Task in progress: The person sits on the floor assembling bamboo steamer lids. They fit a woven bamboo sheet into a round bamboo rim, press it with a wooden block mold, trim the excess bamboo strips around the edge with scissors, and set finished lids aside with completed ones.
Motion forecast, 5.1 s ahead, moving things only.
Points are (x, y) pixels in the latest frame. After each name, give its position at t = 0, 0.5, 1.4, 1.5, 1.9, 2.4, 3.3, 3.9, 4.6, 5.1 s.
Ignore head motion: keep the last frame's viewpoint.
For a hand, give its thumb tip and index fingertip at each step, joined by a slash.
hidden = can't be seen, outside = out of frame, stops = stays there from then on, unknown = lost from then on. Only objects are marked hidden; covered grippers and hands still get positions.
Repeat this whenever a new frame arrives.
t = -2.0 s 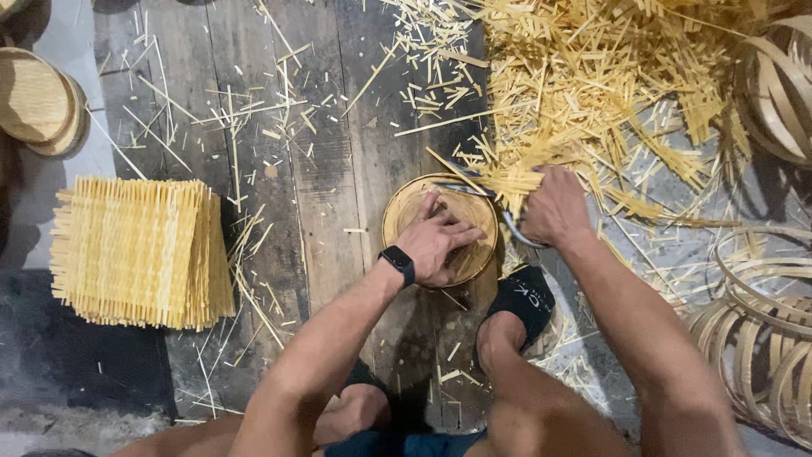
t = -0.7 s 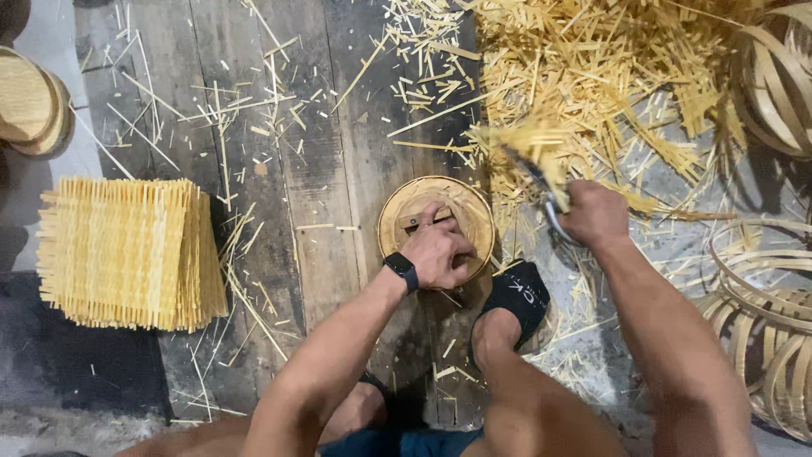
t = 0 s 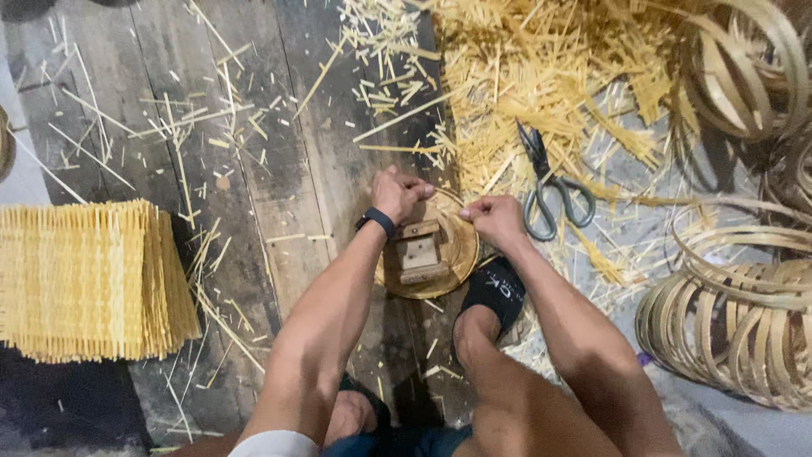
round wooden mold with block handle: (425, 246) (419, 245) (414, 238) (410, 236) (427, 228) (452, 220) (411, 149) (364, 90) (349, 100) (328, 158)
round woven bamboo lid: (426, 242) (419, 242) (414, 234) (411, 233) (423, 197) (384, 206) (201, 61) (186, 70) hidden hidden
round woven bamboo lid: hidden hidden hidden hidden hidden hidden hidden outside (180, 48) (178, 56)
left hand: (432, 189)/(423, 183) (380, 221)/(374, 218) (396, 269)/(397, 261) (390, 267)/(387, 254) (398, 212)/(394, 193) (325, 173)/(336, 187) (249, 134)/(236, 103) outside (237, 122)/(233, 106) (337, 144)/(340, 139)
right hand: (462, 211)/(468, 210) (472, 238)/(468, 240) (467, 246)/(461, 253) (465, 241)/(461, 249) (418, 261)/(460, 187) (481, 252)/(507, 184) (433, 196)/(448, 134) (371, 167)/(368, 98) (373, 161)/(365, 86) (401, 161)/(407, 101)

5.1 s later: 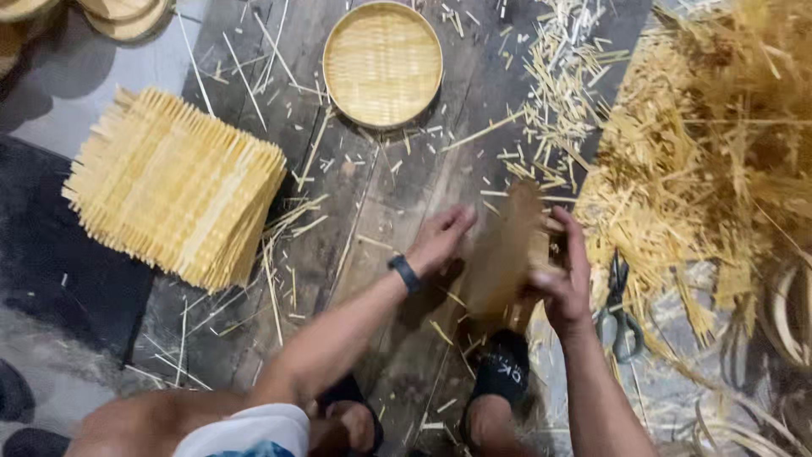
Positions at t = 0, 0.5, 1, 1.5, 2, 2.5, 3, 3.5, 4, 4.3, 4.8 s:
round wooden mold with block handle: (514, 256) (487, 260) (485, 257) hidden hidden hidden hidden hidden hidden hidden hidden
woven bamboo sheet: (171, 184) (171, 184) (161, 180) (487, 282) (471, 290) (487, 288) stops
thin bamboo rim hoop: hidden hidden hidden hidden hidden outside outside outside (528, 336) (508, 330) (494, 297)
left hand: (463, 207)/(461, 200) (333, 196)/(312, 165) (210, 184)/(210, 199) (456, 349)/(472, 316) (398, 259)/(389, 242) (394, 247)/(376, 217) (572, 346)/(580, 336) (518, 311)/(494, 368) (457, 226)/(464, 252) (453, 234)/(434, 263) (417, 244)/(436, 266)
right hand: (539, 269)/(557, 218) (521, 283)/(510, 284) (535, 295)/(521, 299) (530, 293)/(536, 291) (530, 321)/(547, 312) outside outside (526, 408)/(526, 403) (688, 325)/(634, 321) (654, 325)/(607, 322) (596, 315)/(581, 305)

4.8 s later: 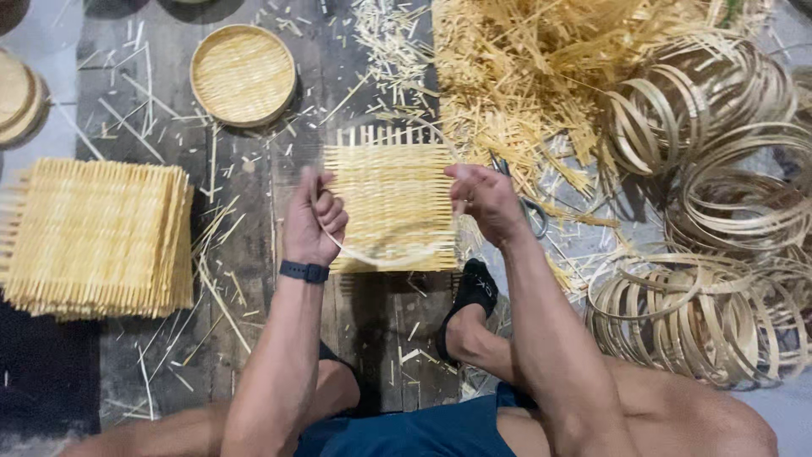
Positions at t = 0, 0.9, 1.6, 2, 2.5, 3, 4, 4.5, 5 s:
thin bamboo rim hoop: (387, 193) (390, 213) (389, 211) (390, 208) (395, 205) (401, 200) (393, 211) (391, 214) (388, 218)
left hand: (308, 173)/(328, 183) (341, 215)/(333, 212) (341, 206)/(334, 203) (341, 206)/(335, 205) (356, 183)/(346, 174) (391, 149)/(394, 152) (394, 154)/(383, 169) (392, 154)/(381, 166) (340, 198)/(337, 206)
right hand: (466, 174)/(458, 176) (440, 202)/(444, 195) (438, 192)/(441, 187) (440, 189)/(442, 187) (416, 206)/(431, 177) (381, 264)/(377, 228) (412, 157)/(414, 161) (409, 154)/(415, 169) (351, 169)/(368, 173)

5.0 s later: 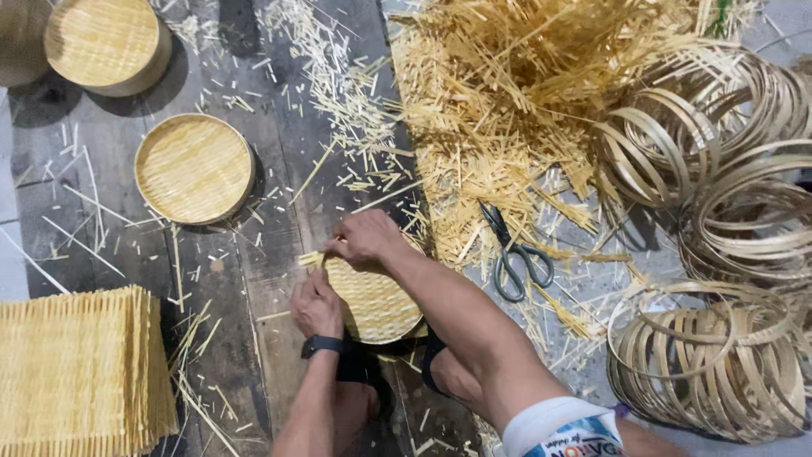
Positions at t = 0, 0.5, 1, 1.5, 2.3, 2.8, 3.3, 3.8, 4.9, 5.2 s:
large metal scissors: (510, 249) (510, 249) (510, 249) (510, 249) (519, 273) (470, 290) (477, 273) (475, 265) (468, 255) (471, 255)
round wooden mold with block handle: hidden hidden hidden (384, 261) (385, 284) (385, 281) (398, 285) (404, 287) (405, 295) (404, 299)
woven bamboo sheet: (374, 287) (373, 283) (375, 273) (376, 270) (379, 281) (379, 278) (390, 280) (397, 282) (405, 293) (404, 296)
thin bamboo rim hoop: (374, 287) (373, 283) (375, 274) (384, 270) (384, 281) (384, 280) (396, 284) (402, 286) (405, 294) (404, 298)
left hand: (319, 271)/(317, 277) (316, 266)/(317, 269) (326, 253)/(330, 257) (406, 307)/(410, 295) (421, 297)/(381, 247) (418, 297)/(382, 244) (432, 306)/(399, 253) (426, 319)/(417, 261) (441, 315)/(409, 270) (434, 328)/(418, 275)
right hand: (323, 249)/(343, 245) (318, 254)/(328, 243) (331, 252)/(337, 223) (525, 271)/(536, 265) (504, 295)/(516, 307) (461, 308)/(471, 324) (480, 286)/(496, 275) (481, 277)/(497, 260) (484, 269)/(495, 253) (483, 254)/(488, 245)

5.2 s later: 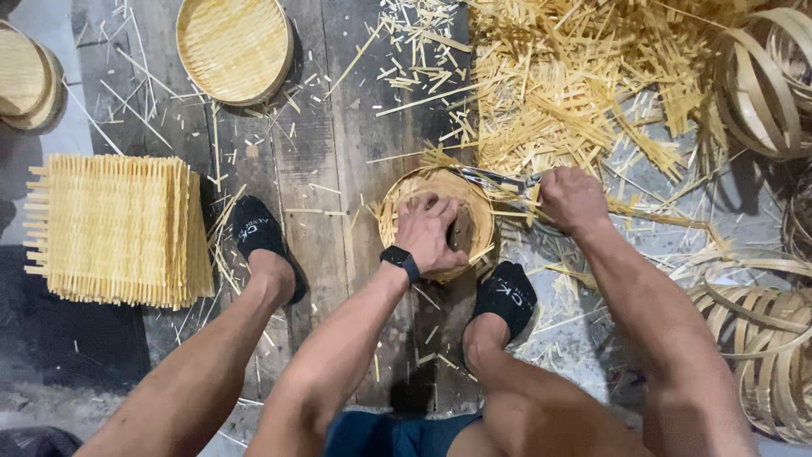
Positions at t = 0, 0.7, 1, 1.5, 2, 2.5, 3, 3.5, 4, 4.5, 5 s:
large metal scissors: (523, 189) (497, 188) (502, 183) (492, 183) (494, 186) (497, 187) (481, 190) (488, 191) (581, 162) stops
round wooden mold with block handle: (438, 222) (432, 227) (430, 217) (434, 222) (425, 224) (421, 219) (428, 227) (425, 227) (429, 235) (446, 242) (443, 236)
woven bamboo sheet: (438, 220) (431, 225) (427, 216) (433, 219) (424, 222) (420, 218) (426, 226) (424, 227) (428, 231) (448, 238) (442, 234)
thin bamboo rim hoop: (438, 221) (431, 226) (427, 217) (433, 220) (424, 222) (420, 218) (426, 226) (424, 227) (428, 231) (448, 238) (442, 234)
left hand: (464, 258)/(457, 200) (437, 275)/(463, 225) (469, 243)/(429, 187) (443, 249)/(447, 194) (422, 256)/(452, 214) (456, 245)/(406, 188) (438, 262)/(428, 187) (417, 267)/(448, 200) (421, 182)/(411, 177) (449, 180)/(441, 173) (400, 221)/(393, 216)
right hand: (537, 189)/(546, 181) (526, 193)/(537, 181) (514, 202)/(542, 177) (514, 199)/(538, 182) (514, 191)/(532, 181) (523, 201)/(538, 181) (506, 194)/(532, 174) (507, 201)/(524, 189) (546, 206)/(581, 189) (486, 214)/(491, 212) (490, 241)/(489, 244)

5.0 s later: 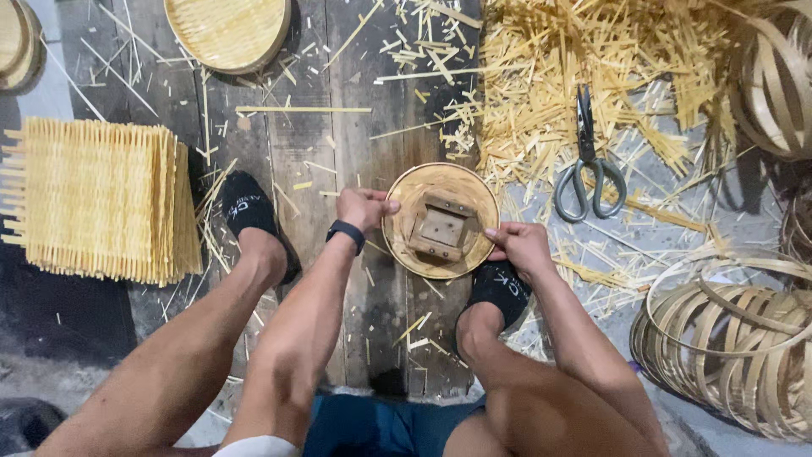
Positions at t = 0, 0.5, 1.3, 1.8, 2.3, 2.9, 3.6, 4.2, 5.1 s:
round wooden mold with block handle: (440, 222) (444, 210) (461, 199) (465, 213) (529, 225) (538, 233) (517, 226) (427, 160) hidden
woven bamboo sheet: (440, 220) (444, 210) (458, 183) (430, 173) (381, 183) (272, 11) outside stops
thin bamboo rim hoop: (440, 220) (444, 210) (458, 183) (430, 173) (381, 183) (272, 11) outside stops
woven bamboo sheet: (89, 198) (89, 198) (89, 198) (89, 198) (89, 198) (89, 198) (89, 198) (89, 198) (405, 161)
left hand: (397, 204)/(390, 199) (414, 244)/(419, 235) (422, 191)/(426, 173) (391, 143)/(397, 151) (393, 157)/(372, 137) (293, 108)/(301, 76) (343, 104)/(334, 93) (171, 157)/(130, 138) (402, 249)/(401, 217)
right hand: (488, 229)/(486, 232) (476, 244)/(471, 248) (445, 221)/(480, 186) (488, 218)/(480, 191) (551, 242)/(539, 214) (558, 250)/(550, 220) (548, 242)/(529, 208) (491, 207)/(484, 207) (481, 179)/(484, 173)

